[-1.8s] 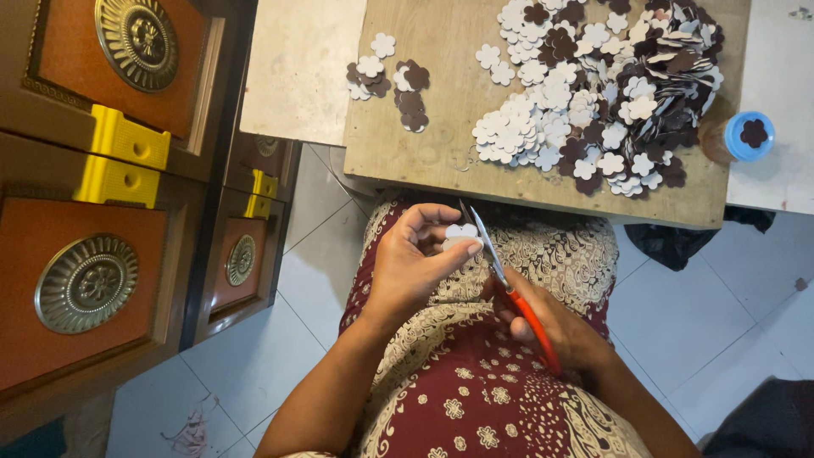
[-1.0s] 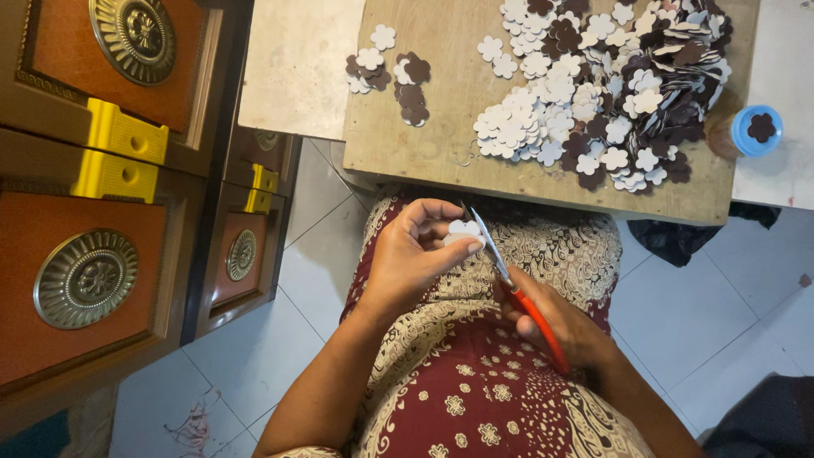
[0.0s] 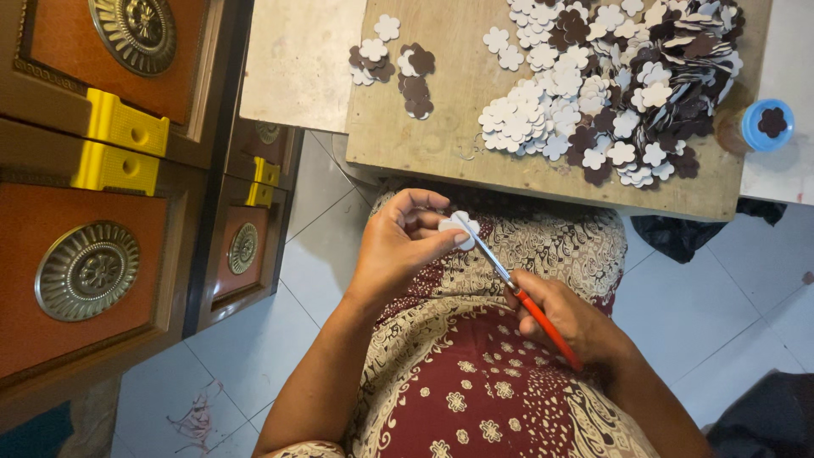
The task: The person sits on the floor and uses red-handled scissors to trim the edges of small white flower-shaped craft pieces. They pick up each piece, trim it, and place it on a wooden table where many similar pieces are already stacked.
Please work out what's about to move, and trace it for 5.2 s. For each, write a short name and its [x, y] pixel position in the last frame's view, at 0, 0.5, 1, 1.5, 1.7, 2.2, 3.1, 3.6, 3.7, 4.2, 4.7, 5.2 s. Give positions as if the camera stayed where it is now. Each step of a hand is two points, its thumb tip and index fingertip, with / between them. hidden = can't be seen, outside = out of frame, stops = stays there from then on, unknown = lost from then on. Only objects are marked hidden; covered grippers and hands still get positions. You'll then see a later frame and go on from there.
white flower-shaped craft piece: [459, 230] [463, 226] [491, 231] [496, 231] [495, 232] [484, 228] [483, 236] [483, 238] [484, 238] [484, 237] [476, 235] [465, 229]
left hand: [458, 233]/[444, 205] [454, 223]/[442, 203] [494, 238]/[484, 221] [498, 237]/[488, 227] [498, 236]/[490, 226] [483, 227]/[480, 218] [487, 234]/[481, 217] [488, 236]/[482, 217] [488, 236]/[482, 219] [488, 235]/[482, 219] [479, 233]/[474, 216] [465, 228]/[459, 210]
right hand: [528, 324]/[513, 311] [522, 318]/[516, 308] [532, 308]/[487, 272] [527, 312]/[486, 264] [521, 314]/[489, 253] [523, 309]/[498, 289] [534, 311]/[496, 285] [524, 314]/[490, 262] [525, 315]/[487, 266] [530, 313]/[492, 280] [532, 314]/[499, 294] [529, 316]/[509, 307]

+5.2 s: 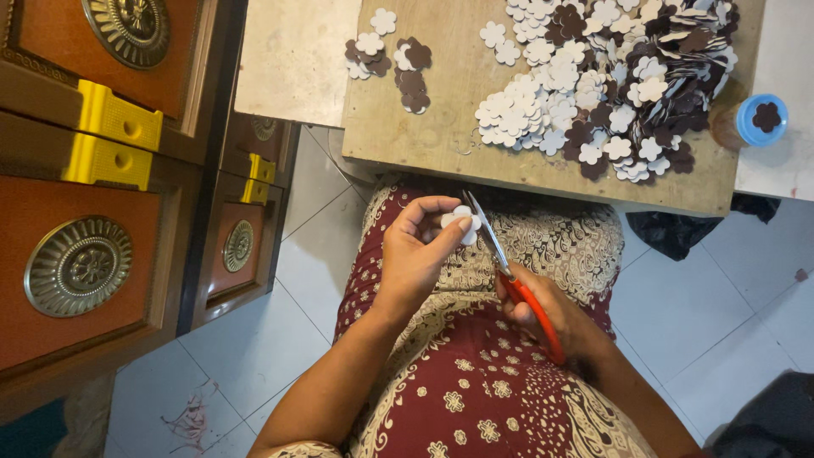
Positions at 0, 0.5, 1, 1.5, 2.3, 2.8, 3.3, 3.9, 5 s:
red-handled scissors: [510, 276] [510, 276] [512, 275] [511, 280] [506, 278] [497, 280] [491, 278] [488, 264] [498, 265]
left hand: [462, 222]/[456, 205] [480, 229]/[468, 208] [481, 233]/[471, 212] [469, 228]/[457, 204] [467, 229]/[452, 204] [452, 224]/[442, 207] [442, 221]/[434, 206] [452, 223]/[438, 211] [468, 226]/[463, 210]
right hand: [527, 310]/[507, 302] [522, 307]/[487, 278] [526, 311]/[487, 265] [528, 314]/[505, 303] [517, 310]/[486, 291] [508, 312]/[493, 302] [502, 308]/[493, 303] [500, 296]/[463, 277] [505, 297]/[480, 280]

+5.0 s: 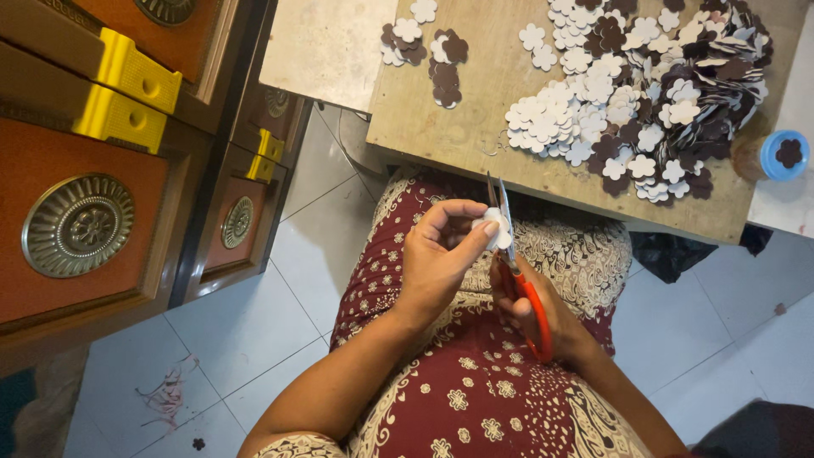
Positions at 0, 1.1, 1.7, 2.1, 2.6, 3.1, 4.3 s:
white flower-shaped craft piece: [492, 228] [481, 234] [469, 228] [471, 232] [468, 226] [472, 229] [471, 216]
left hand: [491, 227]/[485, 211] [479, 227]/[480, 213] [480, 225]/[466, 194] [482, 231]/[469, 200] [476, 224]/[469, 204] [482, 229]/[476, 210] [479, 222]/[466, 197]
right hand: [524, 303]/[491, 282] [534, 308]/[498, 291] [526, 304]/[493, 289] [525, 307]/[484, 265] [524, 307]/[484, 271] [523, 308]/[488, 274] [524, 306]/[498, 294]

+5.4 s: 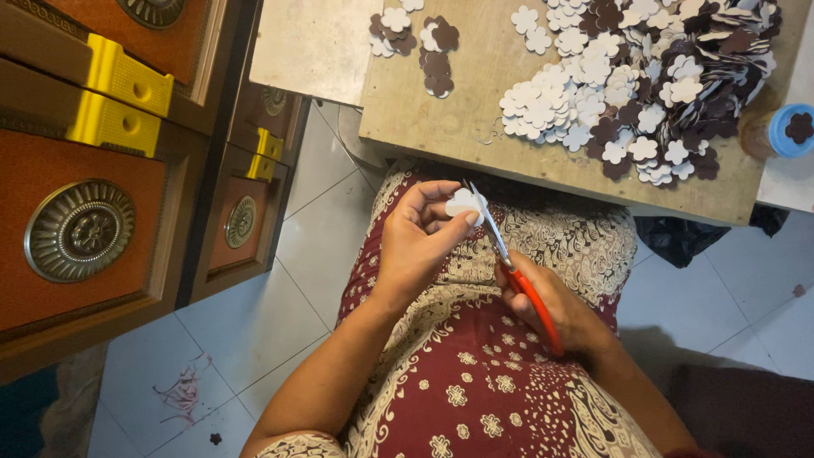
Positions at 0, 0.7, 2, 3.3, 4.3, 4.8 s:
white flower-shaped craft piece: [467, 207] [467, 205] [493, 222] [495, 228] [473, 226] [461, 220]
left hand: [469, 216]/[456, 187] [455, 201]/[441, 176] [490, 222]/[476, 213] [494, 229]/[490, 214] [474, 218]/[471, 197] [466, 214]/[457, 188]
right hand: [523, 300]/[504, 289] [515, 304]/[511, 297] [533, 298]/[483, 271] [526, 301]/[488, 261] [528, 304]/[496, 282] [521, 307]/[500, 294]

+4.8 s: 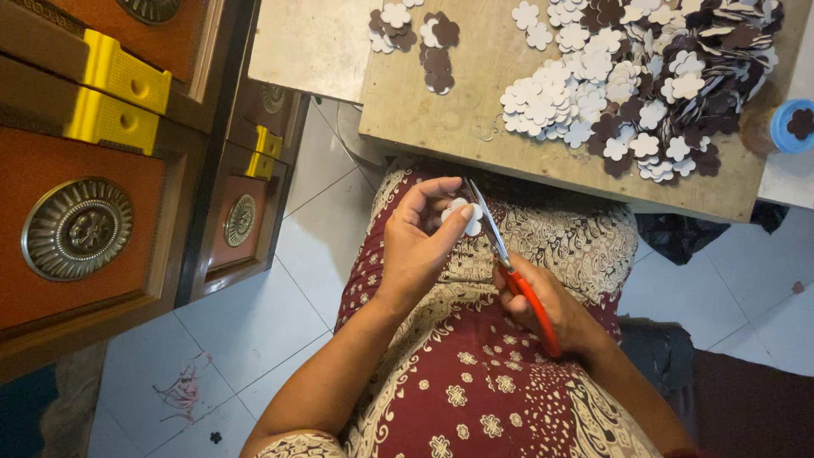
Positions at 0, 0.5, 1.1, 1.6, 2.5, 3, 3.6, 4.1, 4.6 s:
white flower-shaped craft piece: [462, 218] [475, 219] [467, 215] [455, 203] [459, 211] [461, 208] [462, 203] [478, 212] [479, 213]
left hand: [467, 211]/[458, 185] [484, 223]/[469, 190] [474, 220]/[460, 185] [459, 209]/[444, 178] [465, 216]/[457, 191] [463, 216]/[453, 188] [451, 204]/[442, 182] [479, 218]/[469, 202] [479, 217]/[470, 208]
right hand: [523, 304]/[501, 291] [520, 296]/[487, 258] [524, 300]/[491, 271] [511, 301]/[492, 282] [511, 297]/[484, 270] [515, 302]/[498, 288] [512, 304]/[504, 296] [524, 299]/[477, 264] [527, 303]/[478, 269]

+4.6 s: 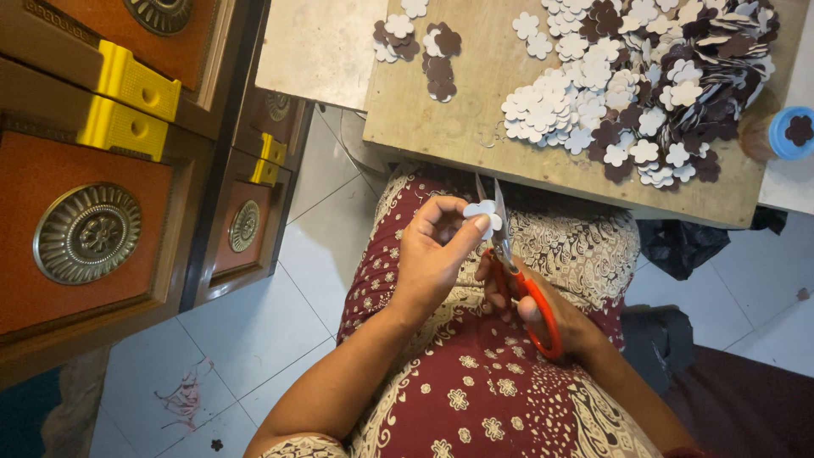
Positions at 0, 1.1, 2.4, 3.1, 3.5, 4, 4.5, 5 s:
white flower-shaped craft piece: [482, 218] [493, 227] [479, 232] [472, 236] [467, 235] [456, 222] [461, 215] [463, 218]
left hand: [482, 221]/[472, 212] [494, 232]/[489, 230] [482, 228]/[480, 216] [479, 232]/[475, 223] [474, 232]/[470, 221] [464, 220]/[459, 211] [473, 220]/[463, 194] [475, 223]/[465, 203]
right hand: [530, 306]/[481, 273] [520, 304]/[486, 250] [527, 306]/[485, 255] [526, 308]/[493, 285] [526, 310]/[500, 292] [518, 304]/[508, 300] [519, 302]/[487, 275] [512, 302]/[485, 268]

